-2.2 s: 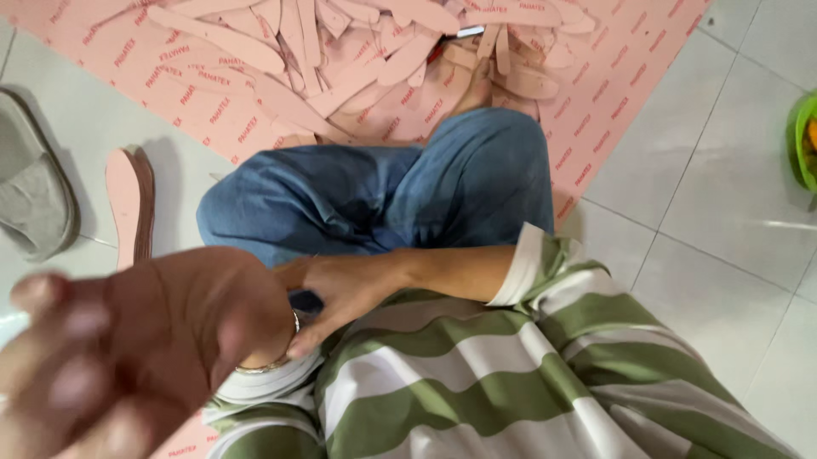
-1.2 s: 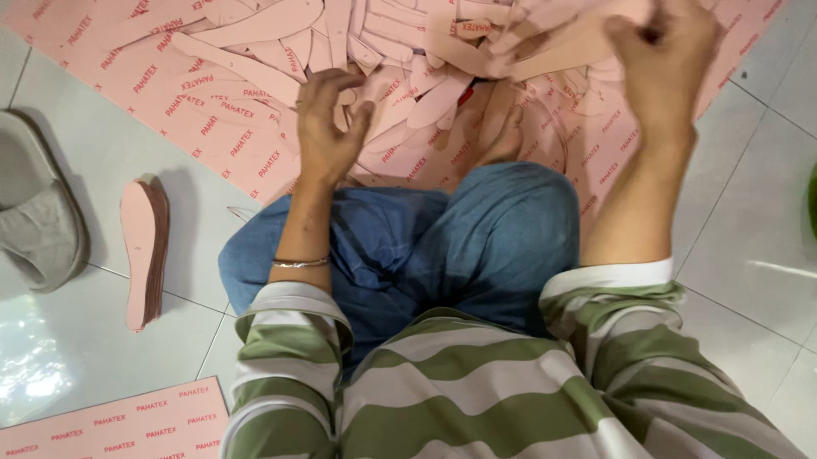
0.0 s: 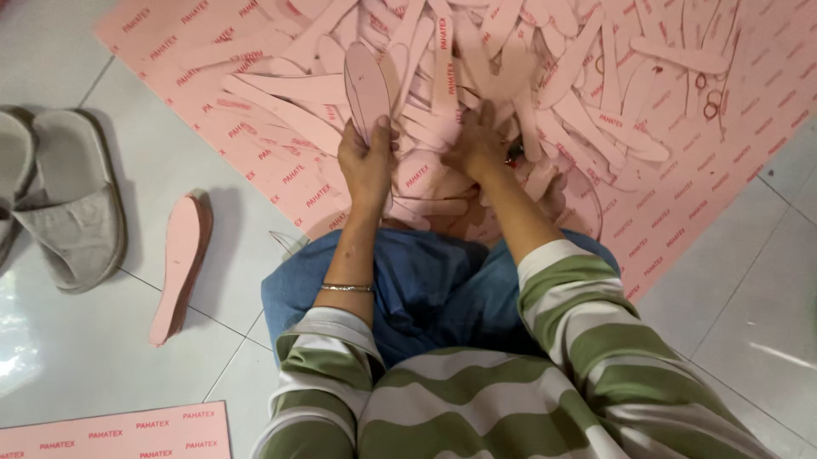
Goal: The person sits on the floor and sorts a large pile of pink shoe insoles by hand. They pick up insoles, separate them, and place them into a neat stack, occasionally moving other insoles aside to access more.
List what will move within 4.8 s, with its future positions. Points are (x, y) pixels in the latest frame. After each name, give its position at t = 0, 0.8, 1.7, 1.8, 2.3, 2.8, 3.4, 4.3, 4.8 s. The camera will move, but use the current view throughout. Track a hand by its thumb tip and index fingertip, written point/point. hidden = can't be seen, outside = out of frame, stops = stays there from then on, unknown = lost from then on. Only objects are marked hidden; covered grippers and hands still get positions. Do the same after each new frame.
bundle of pink insoles: (369, 102) (356, 103) (359, 105) (358, 105) (335, 106) (305, 111) (363, 111) (328, 113) (329, 113)
pile of pink insoles: (460, 89) (434, 127) (434, 127) (434, 127) (442, 129) (444, 124) (438, 123) (455, 120) (459, 126)
handful of pink insoles: (504, 70) (476, 79) (469, 83) (469, 83) (487, 88) hidden hidden hidden hidden
left hand: (382, 119)/(383, 122) (373, 120)/(373, 118) (373, 115)/(374, 114) (372, 114)/(374, 115) (347, 115)/(346, 107) (331, 115)/(303, 102) (386, 107)/(379, 103) (363, 123)/(333, 106) (363, 123)/(333, 106)
right hand: (441, 159)/(467, 113) (499, 91)/(501, 84) (493, 97)/(491, 91) (492, 97)/(491, 92) (499, 112)/(521, 61) (431, 167)/(442, 148) (449, 139)/(443, 131) (437, 163)/(453, 108) (482, 124)/(498, 93)

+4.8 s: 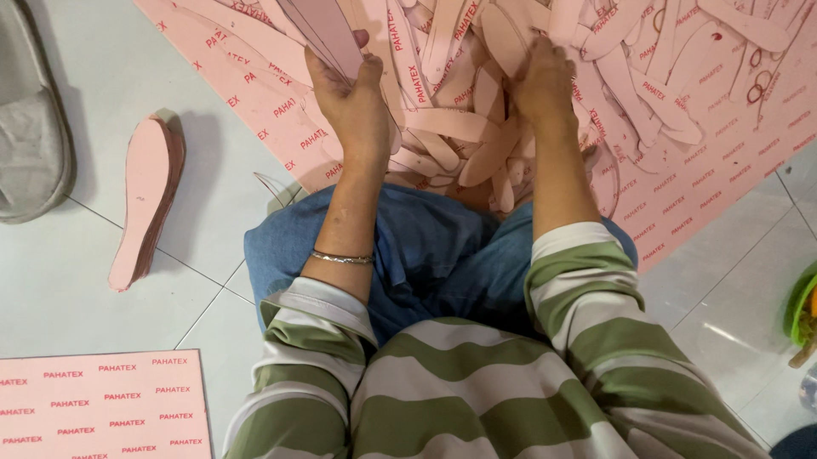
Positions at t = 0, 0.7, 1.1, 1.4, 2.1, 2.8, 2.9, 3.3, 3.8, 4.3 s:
bundle of pink insoles: (329, 38) (405, 44) (393, 42) (341, 36) (328, 28) (326, 22) (324, 23) (341, 19) (366, 21) (356, 21)
pile of pink insoles: (479, 77) (476, 74) (476, 74) (468, 73) (458, 59) (461, 58) (461, 59) (455, 47) stops
pink insole: (507, 38) (471, 62) (458, 67) hidden hidden hidden hidden hidden hidden hidden
left hand: (372, 59)/(335, 28) (443, 71)/(424, 40) (434, 62)/(414, 36) (396, 55)/(342, 26) (383, 60)/(333, 26) (379, 61)/(330, 27) (379, 61)/(332, 28) (387, 58)/(362, 32) (406, 34)/(391, 25) (400, 42)/(379, 26)
right hand: (506, 78)/(531, 43) (481, 77)/(484, 29) (499, 54)/(492, 32) (488, 58)/(517, 22) (537, 42)/outside (539, 66)/(552, 30) (528, 57)/(547, 29) (613, 9)/outside (490, 128)/(509, 112) (462, 151)/(459, 140)

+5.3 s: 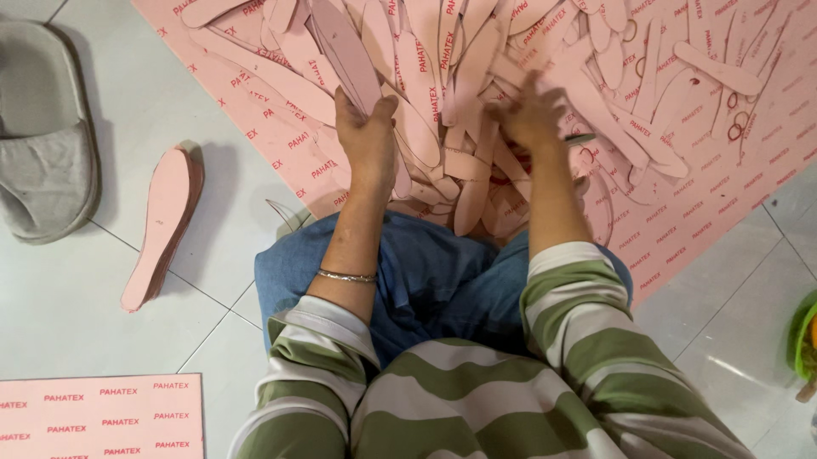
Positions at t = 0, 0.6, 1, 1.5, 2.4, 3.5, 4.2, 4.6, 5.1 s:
bundle of pink insoles: (354, 66) (352, 74) (350, 73) (352, 78) (355, 85) (336, 77) (76, 400) outside outside
pile of pink insoles: (453, 89) (463, 97) (451, 100) (441, 95) (432, 92) (330, 107) stops
left hand: (390, 98)/(367, 78) (392, 105)/(365, 77) (389, 110)/(364, 81) (388, 111)/(365, 82) (393, 117)/(368, 91) (381, 104)/(349, 81) (120, 353)/(64, 329) outside outside
right hand: (482, 109)/(535, 70) (549, 98)/(586, 64) (507, 97)/(519, 68) (663, 102)/(686, 82) outside (438, 107)/(488, 43) (555, 359)/(550, 355) (556, 347)/(554, 342) (568, 330)/(569, 329)

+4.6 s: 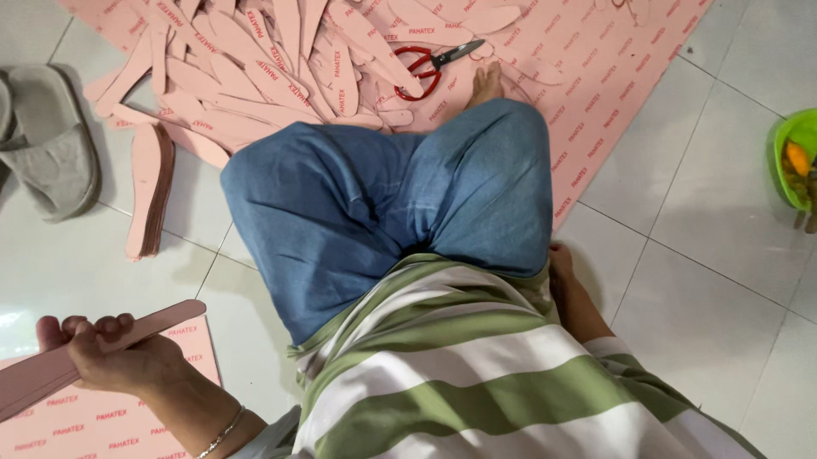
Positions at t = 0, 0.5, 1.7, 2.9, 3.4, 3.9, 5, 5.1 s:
bundle of pink insoles: (70, 361) (55, 406) (87, 342) (264, 65) (271, 61) (241, 60) (245, 56) (230, 52)
pile of pink insoles: (262, 70) (262, 70) (262, 70) (352, 67) (341, 69) (333, 70) (335, 83) (332, 80)
large pink printed sheet: (562, 89) (562, 89) (627, 101) (595, 64) stops
left hand: (83, 329)/(44, 324) (83, 367)/(42, 359) (100, 312)/(92, 300) (263, 74)/(258, 96) (273, 72)/(268, 98) (261, 64)/(253, 87) (264, 48)/(264, 66) (246, 46)/(258, 67)
right hand: (530, 237)/(530, 238) (539, 222)/(540, 222) (674, 142)/(721, 132) (321, 88)/(327, 62) outside (285, 61)/(281, 29) (381, 102)/(373, 83) (394, 76)/(392, 54)

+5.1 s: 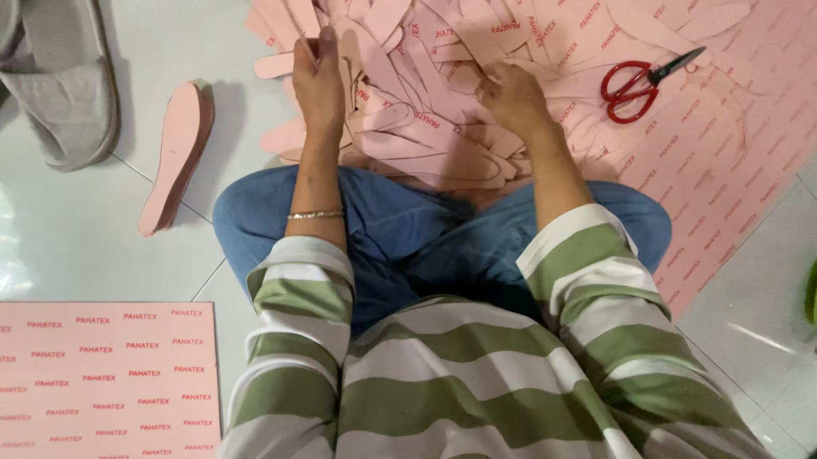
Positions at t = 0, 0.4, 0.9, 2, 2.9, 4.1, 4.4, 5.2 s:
bundle of pink insoles: (305, 23) (338, 33) (324, 30) (362, 40) (359, 40) (350, 33) (366, 34) (385, 45)
pink insole: hidden hidden hidden (416, 54) (404, 62) (368, 102) stops
pink insole: hidden hidden hidden hidden hidden (514, 38) (477, 31) (434, 61)
left hand: (327, 23)/(331, 46) (283, 6)/(366, 3) outside (365, 55)/(395, 31) (385, 51)/(389, 33) (377, 54)/(373, 33) (387, 49)/(395, 45) (406, 71)/(410, 67)
right hand: (480, 92)/(485, 64) (504, 11)/outside outside (437, 71)/(441, 75) (433, 69)/(429, 74) (505, 59)/(536, 30) outside/(511, 15) (466, 38)/(456, 44)

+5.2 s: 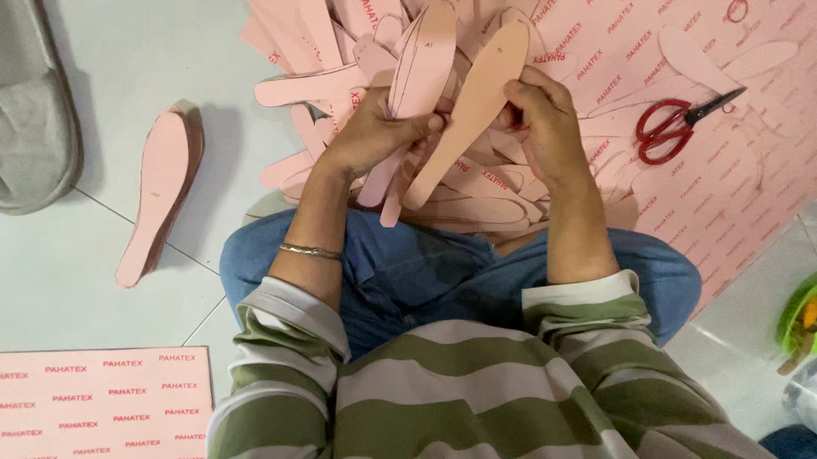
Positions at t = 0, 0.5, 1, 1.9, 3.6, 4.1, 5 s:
bundle of pink insoles: (416, 87) (410, 83) (327, 45) (263, 49) (358, 43) (266, 31) (307, 19)
pile of pink insoles: (440, 128) (440, 128) (440, 128) (440, 128) (440, 128) (429, 122) (402, 110)
pink insole: (471, 108) (456, 134) (426, 147) stops
left hand: (439, 121)/(443, 113) (439, 120)/(436, 108) (360, 47)/(361, 37) (197, 38)/outside (303, 5)/(397, 23) (217, 24)/outside (347, 19)/(342, 6)
right hand: (512, 86)/(498, 91) (473, 99)/(469, 101) (480, 92)/(486, 67) unknown

